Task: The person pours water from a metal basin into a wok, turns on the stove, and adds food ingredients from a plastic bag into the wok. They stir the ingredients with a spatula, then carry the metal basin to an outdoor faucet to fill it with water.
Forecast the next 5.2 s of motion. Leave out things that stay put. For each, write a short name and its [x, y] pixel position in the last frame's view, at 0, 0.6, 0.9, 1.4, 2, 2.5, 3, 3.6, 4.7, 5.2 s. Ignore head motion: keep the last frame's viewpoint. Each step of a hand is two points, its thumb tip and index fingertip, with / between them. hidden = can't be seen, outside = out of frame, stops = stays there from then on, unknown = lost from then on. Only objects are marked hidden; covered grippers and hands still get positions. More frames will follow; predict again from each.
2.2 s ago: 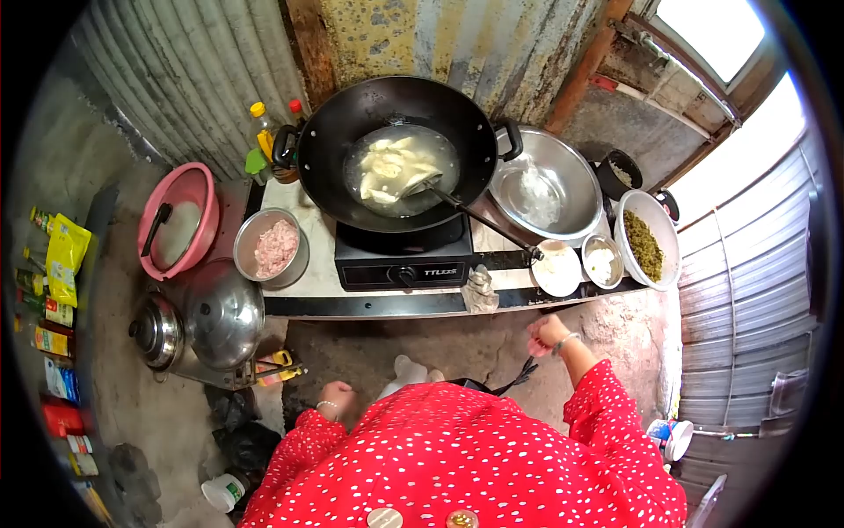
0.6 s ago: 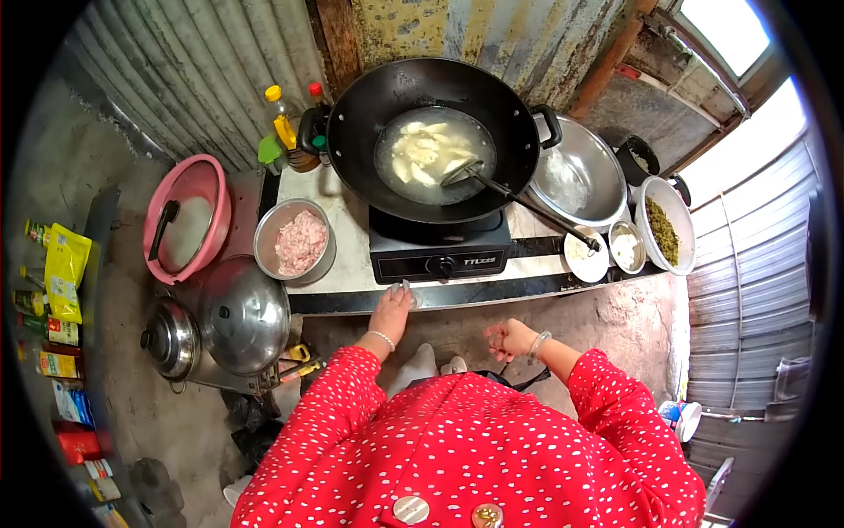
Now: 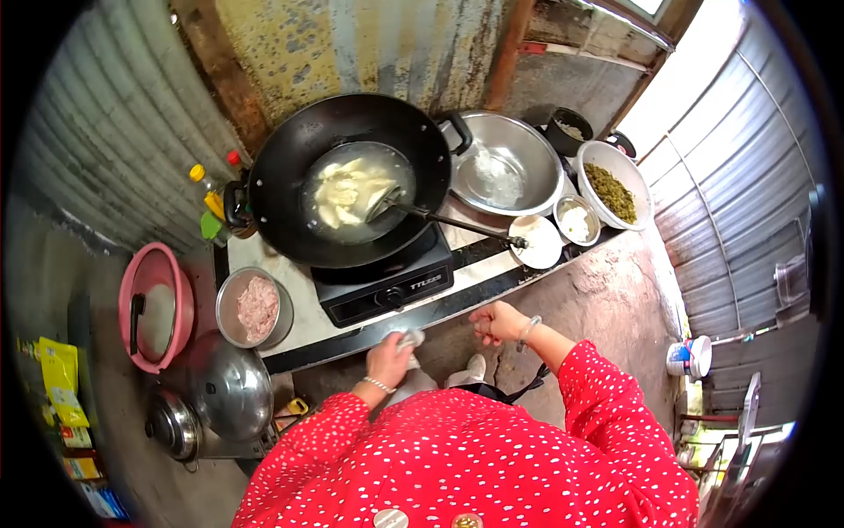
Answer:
gray cleaning rag: [407, 341] [465, 283] [458, 276] [465, 265] [465, 286] stops
white bowl of rice: [535, 242] [535, 242] [535, 242] [535, 242] [535, 241] [530, 276] [469, 335] [329, 377] [272, 452] [237, 424]
small metal bowl of white food: [576, 220] [576, 220] [576, 220] [576, 220] [575, 224] [587, 247] [539, 288] [410, 355] [270, 384] [246, 321]
left hand: [410, 347]/[405, 335] [468, 304]/[467, 291] [473, 289]/[468, 285] [507, 278]/[496, 259] [525, 255]/[520, 244] [516, 298]/[509, 285] [463, 365]/[452, 349] [333, 404]/[322, 393] [290, 473]/[279, 466] [247, 447]/[241, 439]
right hand: [478, 328]/[472, 322] [573, 306]/[566, 301] [598, 292]/[591, 289] [584, 250]/[581, 253] [585, 243]/[582, 243] [608, 253]/[603, 251] [569, 276]/[560, 275] [445, 338]/[437, 335] [291, 377]/[289, 374] [268, 322]/[265, 317]

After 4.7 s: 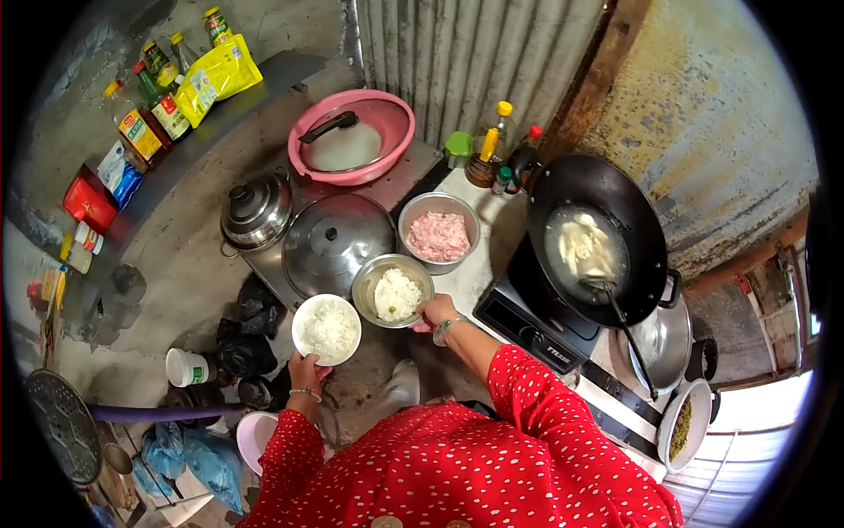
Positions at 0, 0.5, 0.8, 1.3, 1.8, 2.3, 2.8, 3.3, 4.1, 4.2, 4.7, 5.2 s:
white bowl of rice: [326, 330] [326, 281] [360, 237] [415, 203] stops
small metal bowl of white food: [393, 292] [426, 234] [438, 263] [438, 263] [438, 263] [432, 264] [435, 270] stops
metal pot of minced meat: [439, 232] [439, 232] [439, 232] [439, 232] [439, 232] [439, 232] [492, 200] [486, 212] [483, 225] stops
left hand: [316, 356]/[313, 341] [311, 303]/[311, 292] [341, 258]/[343, 245] [402, 218]/[405, 213] [402, 226]/[398, 226] [403, 258]/[399, 259] [481, 208]/[475, 223] [471, 223]/[470, 227] [469, 312]/[469, 316] [476, 351]/[476, 353] [528, 427]/[529, 418] [604, 470]/[607, 459]
right hand: [417, 307]/[415, 303] [444, 255]/[443, 250] [449, 285]/[455, 283] [450, 323]/[445, 326] [482, 354]/[476, 351] [502, 371]/[496, 368] [510, 390]/[506, 387] [521, 429]/[516, 424] [574, 466]/[575, 457] [580, 470]/[581, 459] [600, 522]/[605, 521] outside

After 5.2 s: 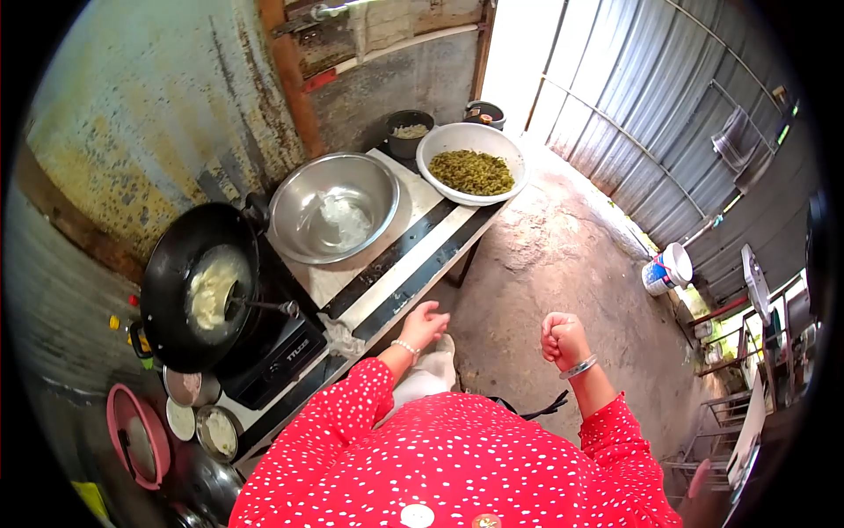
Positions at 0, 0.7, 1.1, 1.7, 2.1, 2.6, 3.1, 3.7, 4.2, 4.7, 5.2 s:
white colander of chopped greens: [470, 164] [474, 159] [478, 163] [509, 188] [483, 179] [453, 151] stops
clear plastic bag: [342, 219] [342, 219] [342, 219] [342, 219] [342, 219] [333, 205] [367, 204] [393, 197] [400, 244] [386, 253] [346, 288]
left hand: [446, 317]/[439, 305] [464, 176]/[467, 194] [465, 200]/[462, 203] [479, 239]/[476, 240] [394, 225]/[402, 242] [357, 224]/[342, 195] [364, 201]/[359, 198] [404, 208]/[393, 194] [381, 224]/[378, 220] [390, 249]/[390, 245] [345, 292]/[337, 279]
right hand: [550, 339]/[548, 333] [539, 240]/[533, 240] [549, 234]/[544, 235] [542, 221]/[536, 228] [514, 220]/[513, 221] [472, 213]/[468, 223] [424, 206]/[421, 194] [396, 180]/[397, 182] [422, 236]/[422, 237] [408, 252]/[404, 250] [386, 223]/[393, 230]

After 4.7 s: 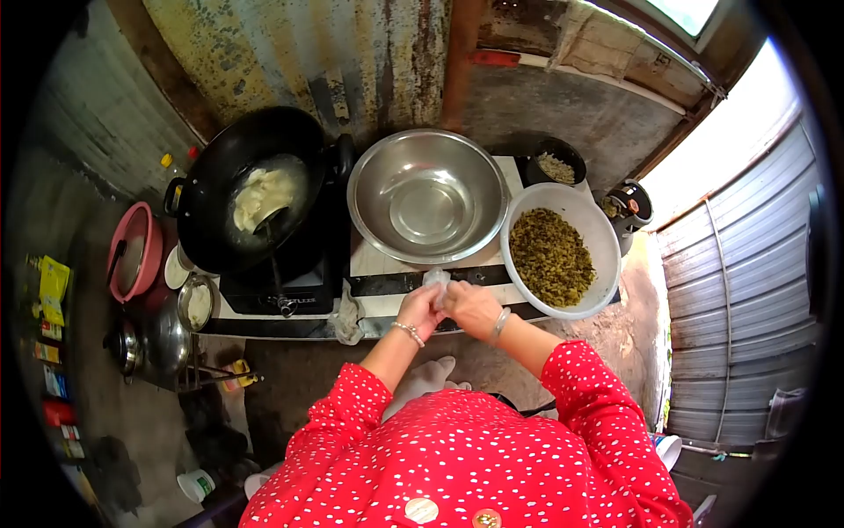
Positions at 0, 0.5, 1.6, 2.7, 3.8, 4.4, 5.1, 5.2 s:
gray cleaning rag: [346, 318] [346, 318] [346, 318] [349, 306] [457, 309] [457, 309] [457, 309] hidden
clear plastic bag: [437, 284] [384, 276] hidden hidden hidden hidden hidden hidden
large metal basin: [427, 197] [427, 197] [474, 252] [642, 427] [640, 416] [631, 430] [644, 473] [645, 478]
left hand: [439, 289]/[443, 285] [377, 285]/[379, 268] [452, 295]/[454, 285] [364, 327]/[364, 310] [599, 425]/[590, 414] [603, 407]/[601, 404] [620, 464]/[616, 461] [625, 469]/[624, 465]
right hand: [451, 309]/[449, 304] [456, 261]/[462, 264] [553, 307]/[552, 304] [612, 478]/[612, 482] [608, 477]/[608, 479] [622, 490]/[611, 486] [617, 519]/[611, 519] [622, 522]/[612, 521]

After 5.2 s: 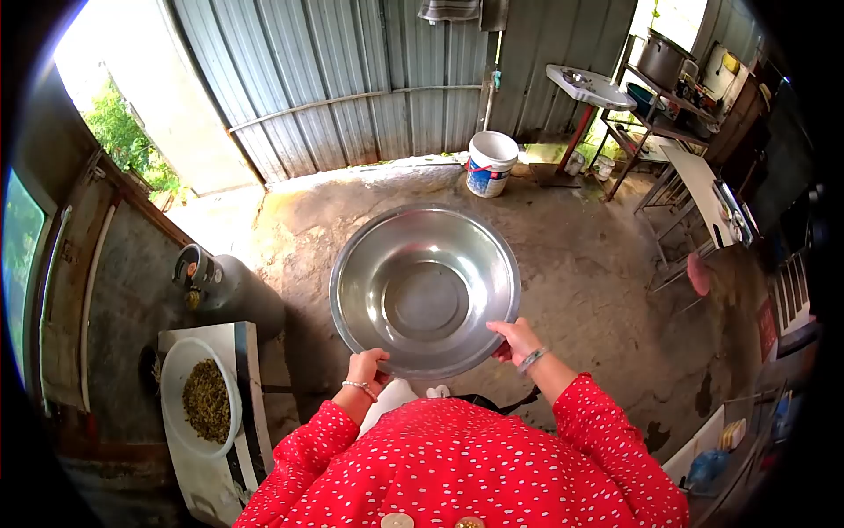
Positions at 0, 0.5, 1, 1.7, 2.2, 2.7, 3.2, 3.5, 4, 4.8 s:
large metal basin: [425, 292] [469, 208] [482, 160] [507, 125] [508, 108] [498, 98] [499, 92] stops
left hand: [387, 351]/[383, 352] [428, 240]/[426, 255] [458, 199]/[456, 202] [492, 149]/[491, 152] [493, 126]/[493, 129] [483, 114]/[483, 116] [488, 103]/[487, 107] [493, 101]/[491, 103] [495, 95]/[496, 97] [489, 95]/[489, 97]
right hand: [491, 322]/[493, 328] [525, 238]/[525, 240] [526, 181]/[526, 192] [546, 138]/[547, 139] [541, 122]/[543, 121] [530, 111]/[530, 115] [522, 89]/[522, 92] [508, 74]/[510, 74] [495, 80]/[497, 79] [528, 90]/[527, 91]

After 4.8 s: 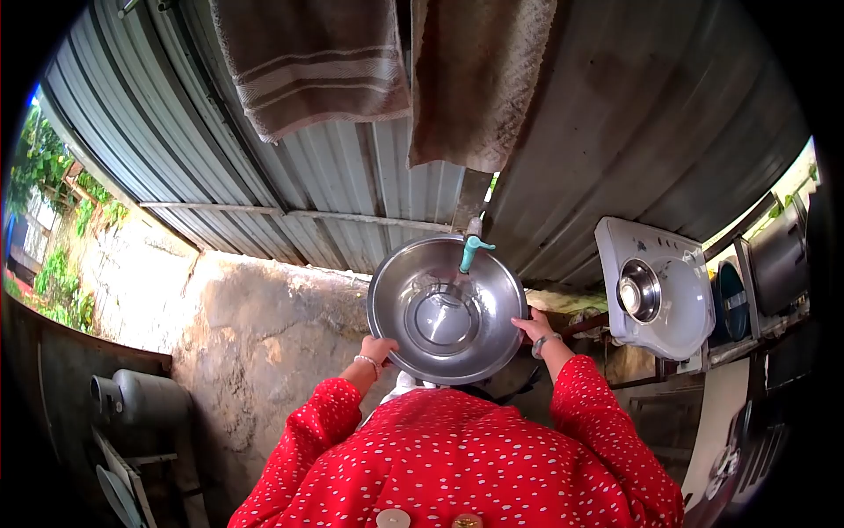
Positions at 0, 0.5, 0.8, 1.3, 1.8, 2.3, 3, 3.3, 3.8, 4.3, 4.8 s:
right hand: [512, 318]/[517, 308] [511, 332]/[513, 315] [509, 332]/[514, 307] [514, 325]/[515, 316] [511, 326]/[522, 308] [514, 329]/[523, 319] [515, 333]/[523, 328] [517, 334]/[524, 331] [517, 331]/[522, 319] stops

